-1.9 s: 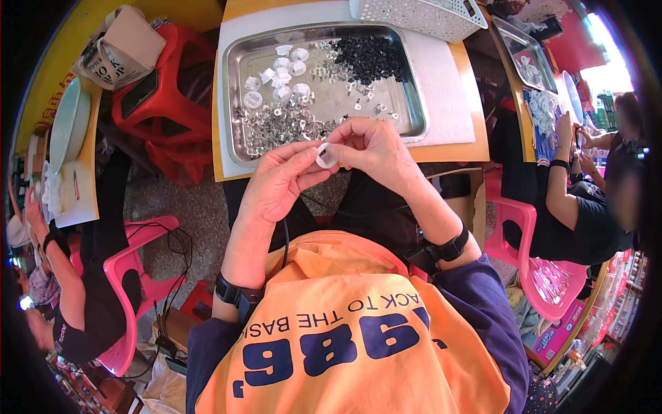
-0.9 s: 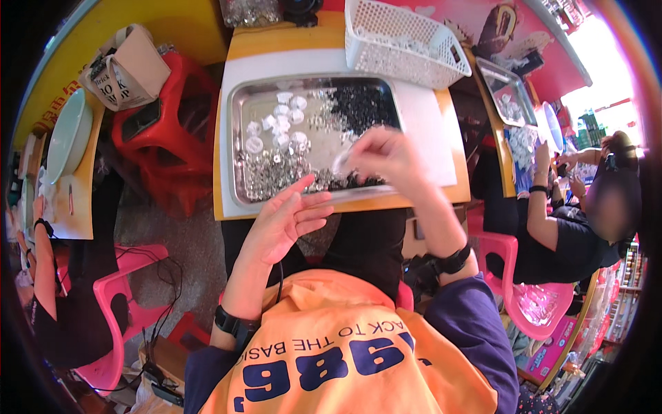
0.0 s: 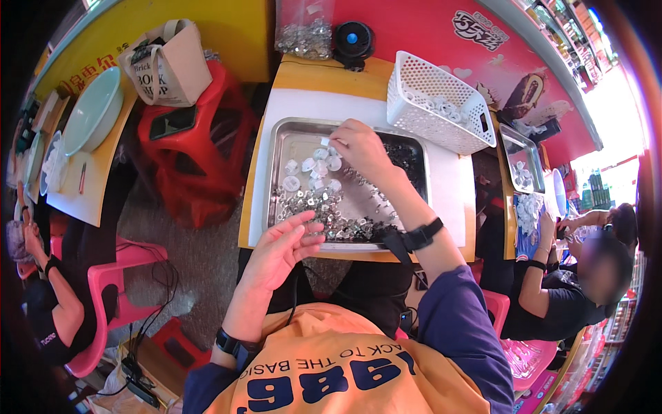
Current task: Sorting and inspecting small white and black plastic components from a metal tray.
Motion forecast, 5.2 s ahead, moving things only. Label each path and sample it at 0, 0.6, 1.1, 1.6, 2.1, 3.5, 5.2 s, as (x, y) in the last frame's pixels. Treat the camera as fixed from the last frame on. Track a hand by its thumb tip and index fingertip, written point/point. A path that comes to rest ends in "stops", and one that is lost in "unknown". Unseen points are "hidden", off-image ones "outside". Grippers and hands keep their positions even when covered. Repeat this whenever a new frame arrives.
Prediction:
round white plastic housing: (327, 142) (334, 236) (323, 237) (320, 241) (324, 242) (326, 239) (341, 240)
small metal clip: hidden hidden hidden hidden hidden (354, 207) (342, 236)
left hand: (299, 225)/(311, 212) (316, 231)/(324, 219) (303, 230)/(314, 217) (302, 234)/(314, 222) (305, 234)/(319, 223) (307, 231)/(320, 220) (324, 240)/(331, 222)
right hand: (334, 144)/(335, 139) (380, 220)/(381, 214) (388, 204)/(387, 199) (376, 191)/(376, 187) (369, 199)/(371, 195) (362, 208)/(357, 204) (351, 235)/(346, 231)

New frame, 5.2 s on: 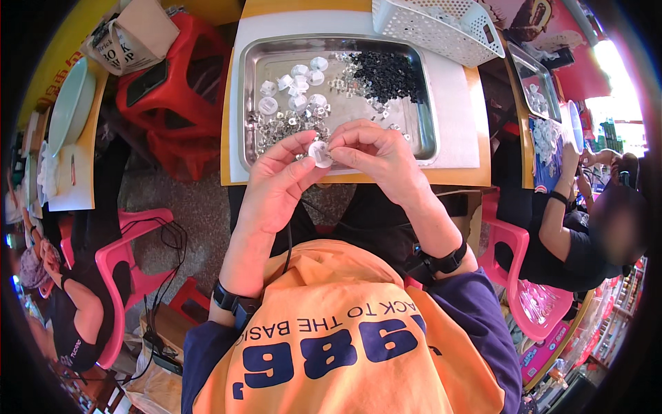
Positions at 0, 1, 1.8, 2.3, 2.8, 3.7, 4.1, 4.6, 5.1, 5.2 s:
round white plastic housing: (321, 154) (323, 156) (319, 155) (321, 162) (322, 168) (327, 168) (313, 164) (303, 161) (312, 151) (316, 152)
small black plastic insert: hidden hidden hidden hidden hidden hidden hidden hidden (394, 102) (384, 112)
left hand: (306, 159)/(312, 138) (311, 161)/(319, 139) (306, 156)/(317, 139) (308, 161)/(320, 146) (313, 167)/(326, 154) (316, 166)/(328, 150) (298, 160)/(314, 146) (287, 156)/(303, 145) (294, 143)/(313, 132) (296, 144)/(316, 133)
right hand: (336, 150)/(331, 147) (338, 167)/(334, 157) (332, 174)/(325, 158) (335, 182)/(332, 171) (336, 190)/(331, 179) (339, 186)/(334, 173) (394, 113)/(393, 108) (391, 95)/(389, 93) (405, 95)/(396, 95) (398, 104)/(389, 104)

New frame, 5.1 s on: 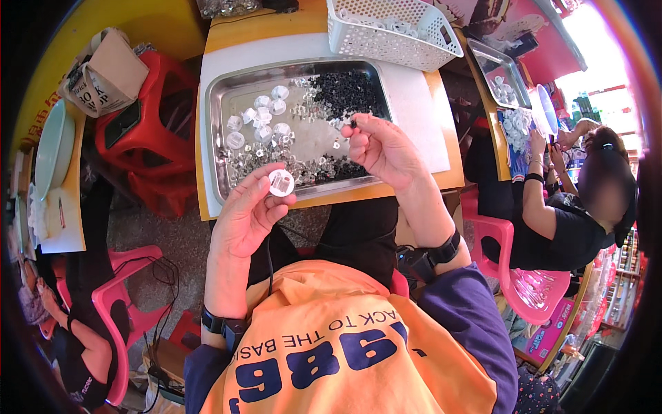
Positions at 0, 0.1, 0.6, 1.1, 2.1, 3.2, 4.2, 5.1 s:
round white plastic housing: (280, 183) (283, 183) (287, 189) (291, 192) (294, 195) (309, 214) (312, 221) (312, 226)
small black plastic insert: (353, 124) (344, 137) (322, 161) (324, 163) (332, 159) (309, 205) (312, 212) (307, 204)
left hand: (261, 178)/(279, 165) (263, 178)/(282, 165) (268, 180)/(287, 172) (273, 183)/(292, 175) (273, 183)/(295, 178) (295, 194)/(310, 198) (299, 197)/(315, 208) (303, 204)/(316, 212)
right hand: (363, 116)/(354, 118) (356, 127)/(347, 128) (335, 152)/(324, 156) (341, 157)/(326, 157) (344, 155)/(332, 155) (321, 204)/(318, 196) (324, 209)/(322, 205) (321, 214)/(319, 208)

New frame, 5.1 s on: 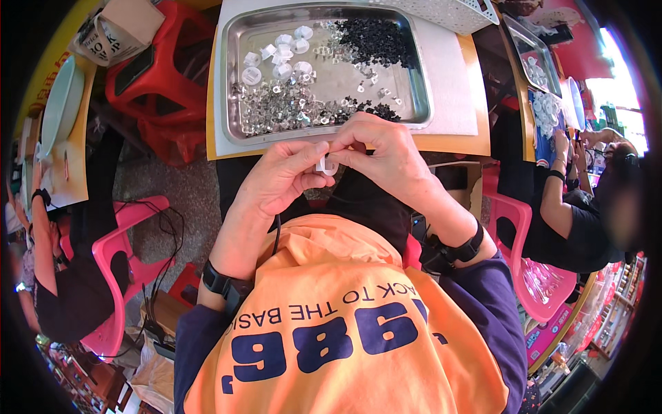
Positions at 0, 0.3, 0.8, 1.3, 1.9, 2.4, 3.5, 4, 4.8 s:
round white plastic housing: (327, 166) (324, 144) (321, 140) (325, 140) (326, 139) (326, 139) (332, 140) (326, 137) (324, 143)
small black plastic insert: (324, 141) (322, 138) hidden hidden hidden hidden (332, 134) (325, 130) (346, 128)
left hand: (319, 141)/(332, 152) (308, 127)/(323, 129) (312, 134)/(320, 126) (320, 138)/(327, 126) (317, 137)/(325, 125) (321, 137)/(327, 126) (318, 139)/(330, 123) (308, 131)/(321, 120) (310, 140)/(323, 128)
right hand: (338, 153)/(336, 146) (339, 129)/(338, 127) (326, 134)/(333, 130) (330, 136)/(333, 133) (331, 135)/(337, 133) (328, 138)/(336, 135) (337, 130)/(338, 127) (339, 127)/(342, 118) (356, 131)/(357, 126)

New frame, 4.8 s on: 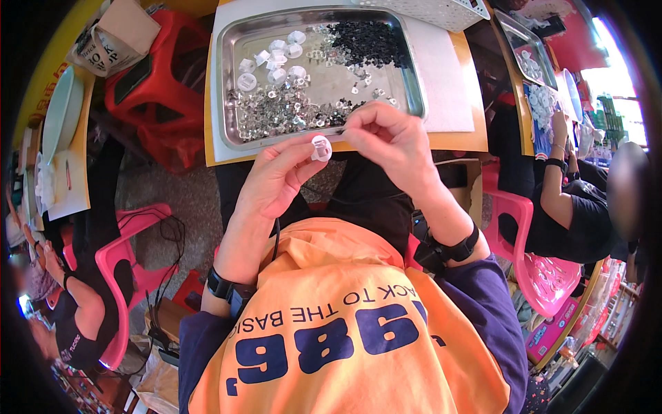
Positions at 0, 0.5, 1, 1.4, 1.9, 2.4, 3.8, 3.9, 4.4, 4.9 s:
round white plastic housing: (321, 148) (316, 145) (327, 153) (326, 156) (331, 158) (325, 150) (334, 140) stops
small black plastic insert: (340, 131) (369, 119) (350, 133) (329, 148) (330, 150) (322, 144) hidden hidden (335, 137) (335, 140)
left hand: (307, 145)/(319, 133) (299, 140)/(315, 125) (307, 144)/(329, 132) (306, 146)/(328, 134) (311, 151)/(327, 138) (307, 144)/(323, 133) (324, 141)/(332, 130) stops
right hand: (350, 134)/(351, 130) (385, 113)/(379, 118) (361, 130)/(356, 126) (345, 148)/(344, 139) (345, 154)/(345, 143) (338, 140)/(339, 137) (340, 140)/(346, 138) (340, 138)/(345, 136) (339, 139)/(345, 132) (335, 143)/(344, 136)

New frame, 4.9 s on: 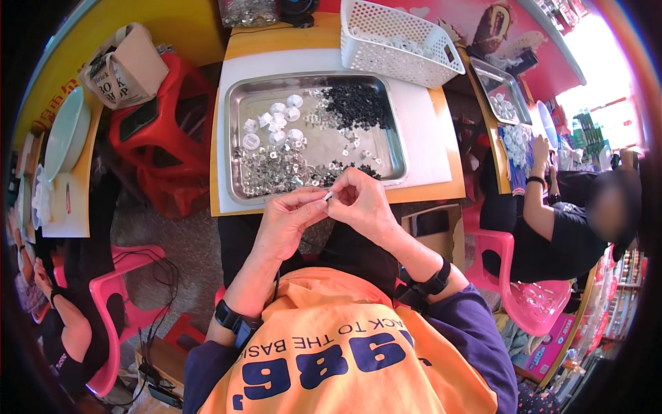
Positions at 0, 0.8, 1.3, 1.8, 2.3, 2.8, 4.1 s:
round white plastic housing: (295, 100) (291, 103) (310, 140) (312, 195) (296, 195) (287, 191) (301, 178)
left hand: (318, 202)/(324, 191) (231, 174)/(248, 159) (271, 161)/(292, 156) (298, 189)/(311, 177) (286, 198)/(291, 184) (276, 194)/(283, 177) (287, 181)/(300, 169)
right hand: (329, 201)/(337, 194) (305, 100)/(297, 93) (319, 144)/(307, 131) (325, 196)/(312, 180) (336, 146)/(334, 140) (326, 138)/(322, 136) (314, 182)/(309, 175)

